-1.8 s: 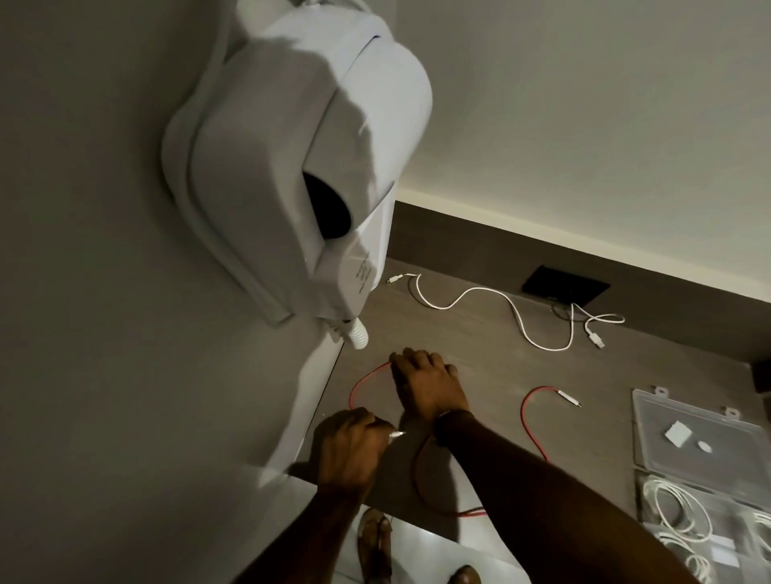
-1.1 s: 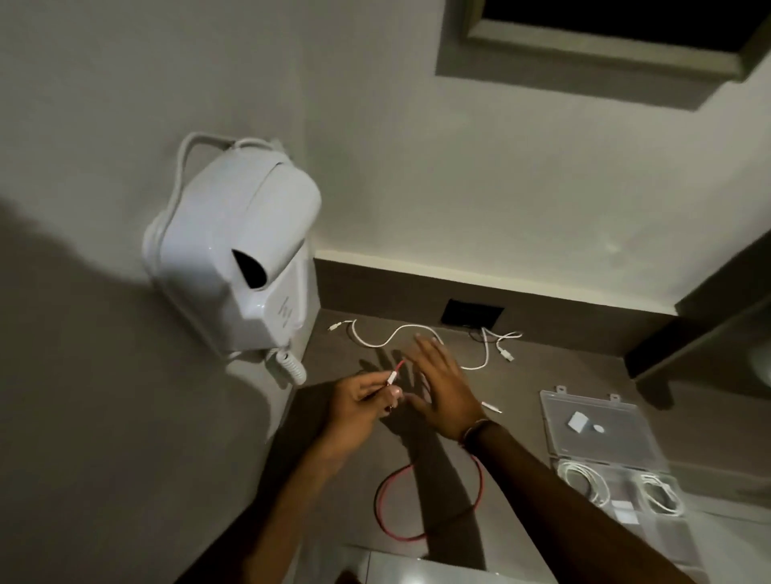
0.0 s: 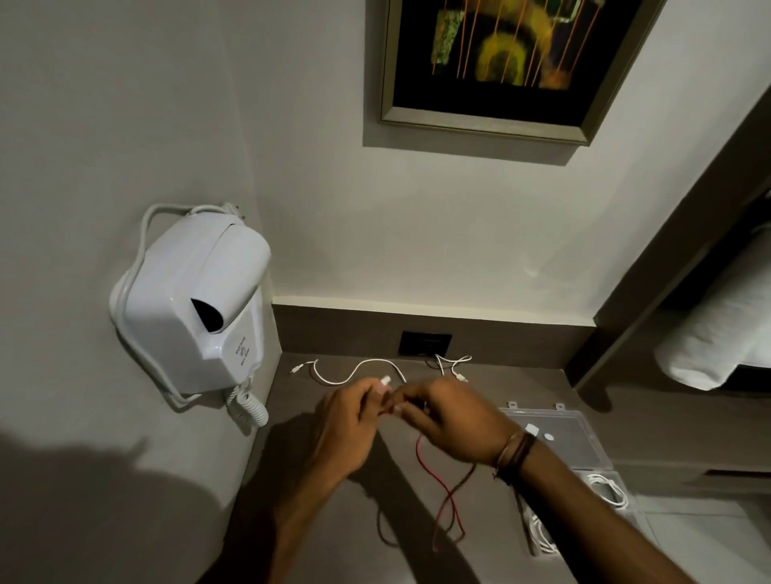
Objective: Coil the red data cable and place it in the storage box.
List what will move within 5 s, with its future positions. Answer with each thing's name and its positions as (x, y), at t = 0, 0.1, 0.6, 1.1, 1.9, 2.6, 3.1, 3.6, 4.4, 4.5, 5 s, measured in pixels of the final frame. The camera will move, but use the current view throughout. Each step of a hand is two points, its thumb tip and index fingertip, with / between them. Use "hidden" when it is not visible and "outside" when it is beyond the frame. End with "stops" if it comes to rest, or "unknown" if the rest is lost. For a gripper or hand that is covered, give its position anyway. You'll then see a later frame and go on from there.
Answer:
red data cable: (424, 458) (421, 442) (363, 410) (381, 404) (373, 387) (377, 389) (401, 430) (406, 429) (559, 539) (576, 544) (579, 535)
left hand: (380, 384)/(390, 396) (380, 393)/(400, 415) (346, 364)/(364, 365) (363, 361)/(384, 389) (350, 358)/(378, 372) (351, 350)/(376, 375) (397, 385)/(403, 422) (396, 391)/(417, 411) (560, 464)/(556, 486) (596, 483)/(584, 499) (592, 522)/(587, 512)
right hand: (392, 403)/(386, 407) (401, 376)/(397, 377) (381, 424)/(364, 414) (401, 378)/(397, 374) (388, 412)/(379, 407) (391, 422)/(382, 411) (405, 396)/(408, 387) (423, 398)/(404, 390) (578, 522)/(559, 516) (596, 525)/(580, 518) (604, 520)/(597, 512)

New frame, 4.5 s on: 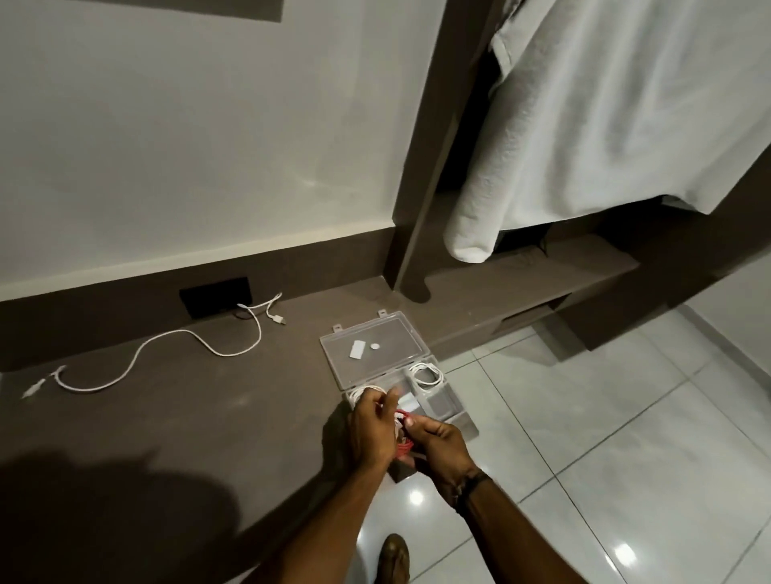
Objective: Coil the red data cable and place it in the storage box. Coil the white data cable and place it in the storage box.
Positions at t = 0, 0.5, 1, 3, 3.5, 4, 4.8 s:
red data cable: (402, 436) (413, 419) (413, 420) (418, 411) stops
white data cable: (178, 334) (178, 334) (178, 334) (178, 334) (178, 334) (183, 333) (173, 434)
left hand: (397, 387)/(392, 403) (410, 413)/(406, 406) (414, 406)/(406, 404) (323, 409)/(320, 399) unknown
right hand: (406, 421)/(393, 421) (422, 404)/(416, 400) (426, 403)/(416, 400) (347, 391)/(350, 388) (85, 398)/(99, 388) (83, 390)/(96, 387) (159, 458)/(139, 467)

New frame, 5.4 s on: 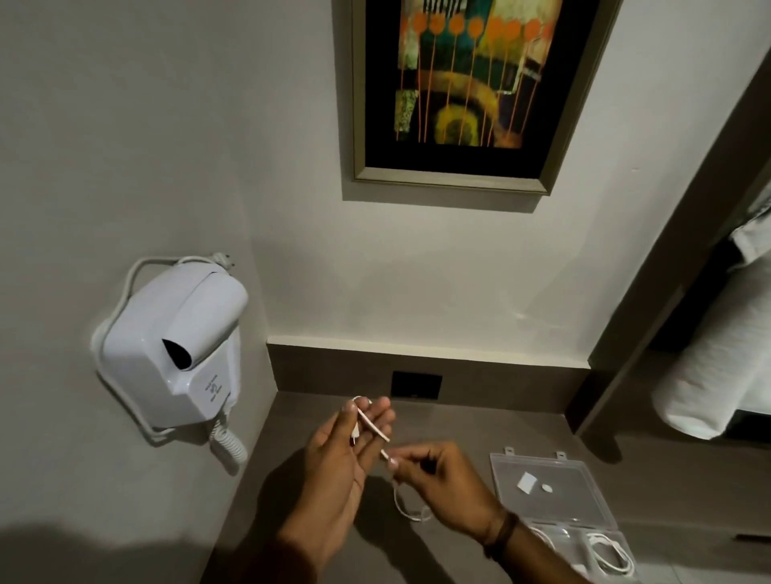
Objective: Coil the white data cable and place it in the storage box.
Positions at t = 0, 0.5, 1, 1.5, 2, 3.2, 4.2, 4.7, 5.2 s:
white data cable: (377, 436) (372, 433) (387, 450) (399, 451) (402, 428) (452, 502) outside outside outside
left hand: (355, 407)/(373, 403) (358, 405)/(372, 416) (382, 422)/(388, 442) (394, 429)/(399, 461) (404, 425)/(397, 453) (431, 466)/(441, 475) (641, 579)/(635, 571) (629, 581)/(623, 580) (613, 570)/(614, 580)
right hand: (390, 457)/(380, 466) (391, 424)/(386, 418) (401, 411)/(398, 406) (408, 420)/(412, 412) (399, 455)/(395, 450) (452, 507)/(446, 498) outside outside outside

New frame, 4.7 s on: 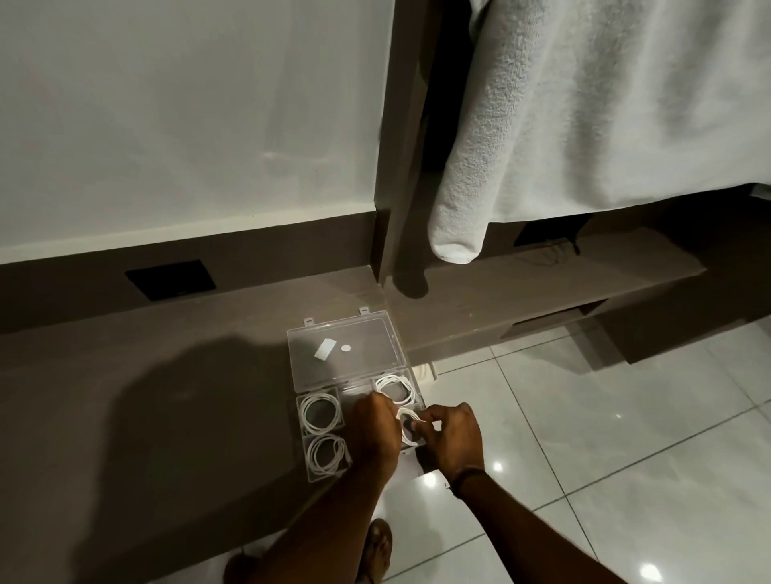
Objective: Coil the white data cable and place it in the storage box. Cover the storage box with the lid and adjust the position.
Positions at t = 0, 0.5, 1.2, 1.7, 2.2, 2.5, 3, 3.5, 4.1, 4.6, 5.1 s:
red data cable: (367, 441) (367, 441) (367, 441) (367, 441) (367, 441) (367, 441) (367, 441) (367, 441) (367, 441) (360, 436) (329, 332)
white data cable: (408, 427) (409, 431) (407, 430) (406, 430) (406, 430) (406, 430) (406, 430) (406, 430) (406, 430) (395, 419) (360, 320)
clear plastic storage box with hinged lid: (355, 397) (355, 397) (355, 397) (355, 397) (356, 397) (356, 398) (364, 433) (364, 431) (362, 430) (356, 418) (322, 318)
left hand: (397, 412)/(394, 412) (385, 408)/(390, 413) (409, 414)/(400, 394) (283, 382)/(284, 384) (288, 377)/(294, 370) (284, 358)/(293, 370) (324, 460)/(315, 432) (336, 504)/(337, 489) (327, 510)/(332, 481) (336, 527)/(340, 486) (300, 344)/(300, 337)
right hand: (412, 421)/(415, 428) (420, 435)/(422, 434) (412, 409)/(420, 417) (396, 352)/(398, 349) (399, 353)/(394, 356) (418, 325)/(402, 344) (408, 447)/(406, 405) (416, 465)/(402, 437) (425, 490)/(417, 461) (408, 473)/(407, 450) (348, 350)/(351, 323)

